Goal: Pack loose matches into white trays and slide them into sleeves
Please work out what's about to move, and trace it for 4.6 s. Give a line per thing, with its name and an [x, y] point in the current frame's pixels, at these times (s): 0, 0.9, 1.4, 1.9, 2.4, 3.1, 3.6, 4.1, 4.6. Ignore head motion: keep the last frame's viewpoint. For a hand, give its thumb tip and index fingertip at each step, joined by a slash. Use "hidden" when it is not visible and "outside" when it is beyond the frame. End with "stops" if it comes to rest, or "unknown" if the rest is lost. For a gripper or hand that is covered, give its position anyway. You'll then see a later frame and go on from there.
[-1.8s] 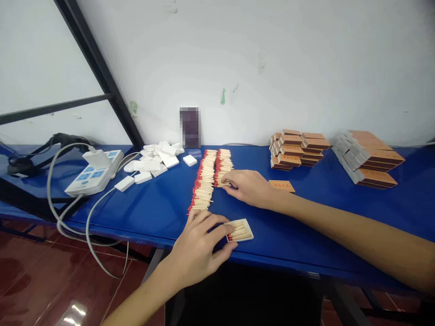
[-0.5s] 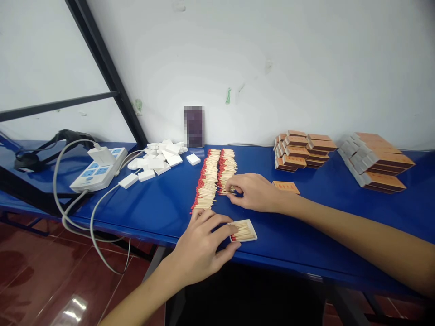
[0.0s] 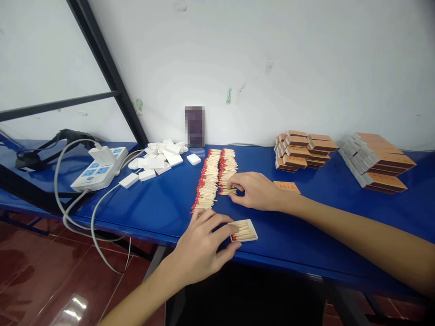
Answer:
right hand: [232, 193]/[231, 192] [231, 188]/[232, 191] [230, 198]/[231, 201] [231, 199]/[229, 203] [229, 203]/[223, 205] [229, 200]/[233, 203] [230, 201]/[233, 204] [231, 197]/[226, 200] [232, 195]/[229, 200]

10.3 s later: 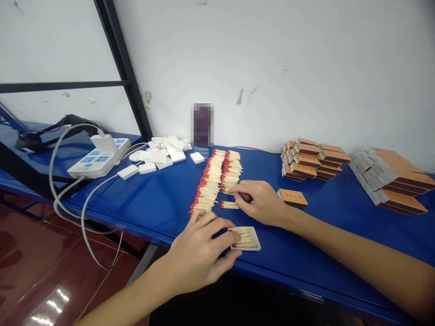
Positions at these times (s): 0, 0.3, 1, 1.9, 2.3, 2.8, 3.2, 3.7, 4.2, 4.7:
bunch of red-tipped matches: [229, 205] [229, 205] [229, 205] [229, 205] [230, 204] [230, 203] [237, 209] stops
right hand: [237, 194]/[229, 197] [236, 194]/[231, 199] [236, 193]/[233, 198] [235, 197]/[231, 201] [234, 201]/[227, 200] [237, 207]/[235, 203] [241, 213]/[244, 210] [237, 213]/[244, 213] [239, 212]/[238, 208] [241, 214]/[244, 215]

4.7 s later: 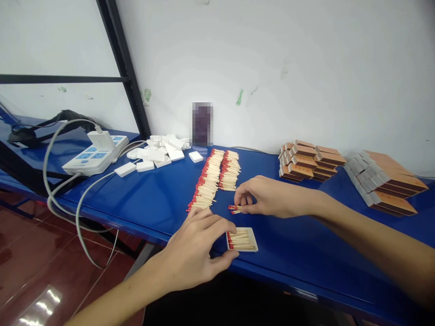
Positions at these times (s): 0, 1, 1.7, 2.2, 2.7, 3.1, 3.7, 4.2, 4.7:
white matchbox tray: [242, 240] [239, 235] [237, 231] [238, 235] stops
bunch of red-tipped matches: [237, 209] [241, 209] [242, 211] [237, 226] [237, 232] [236, 234] stops
left hand: [233, 251]/[234, 240] [230, 245]/[221, 240] [227, 242]/[222, 236] [231, 244]/[230, 229] [234, 245]/[236, 235] [233, 244]/[238, 236] [234, 245]/[233, 237] [236, 245]/[237, 236] [235, 247]/[237, 235]
right hand: [239, 213]/[241, 214] [251, 213]/[249, 215] [250, 216]/[248, 219] [238, 237]/[239, 234] [244, 236]/[246, 237] [235, 242]/[248, 239] [243, 230]/[246, 235] [242, 228]/[250, 231] [236, 192]/[237, 196]

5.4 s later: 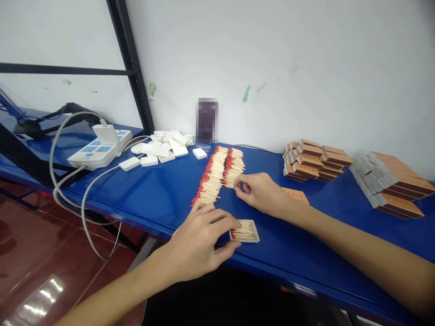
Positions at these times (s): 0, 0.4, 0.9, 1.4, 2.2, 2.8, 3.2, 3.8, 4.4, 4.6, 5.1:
bunch of red-tipped matches: hidden [229, 187] [231, 193] [232, 193] [232, 193] [231, 192] [232, 194] [231, 193] [232, 194] stops

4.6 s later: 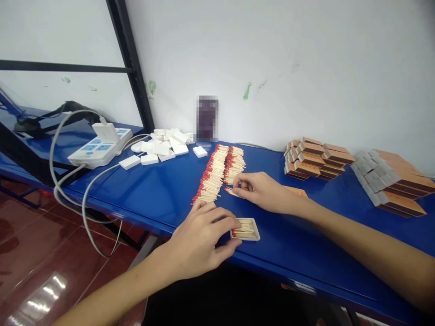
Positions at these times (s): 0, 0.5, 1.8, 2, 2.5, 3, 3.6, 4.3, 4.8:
right hand: [233, 189]/[239, 195] [236, 190]/[240, 195] [233, 199]/[241, 201] [234, 198]/[241, 201] [237, 184]/[236, 185] [237, 186]/[239, 189] [240, 189]/[242, 193] [238, 189]/[237, 191] [238, 189]/[233, 189]

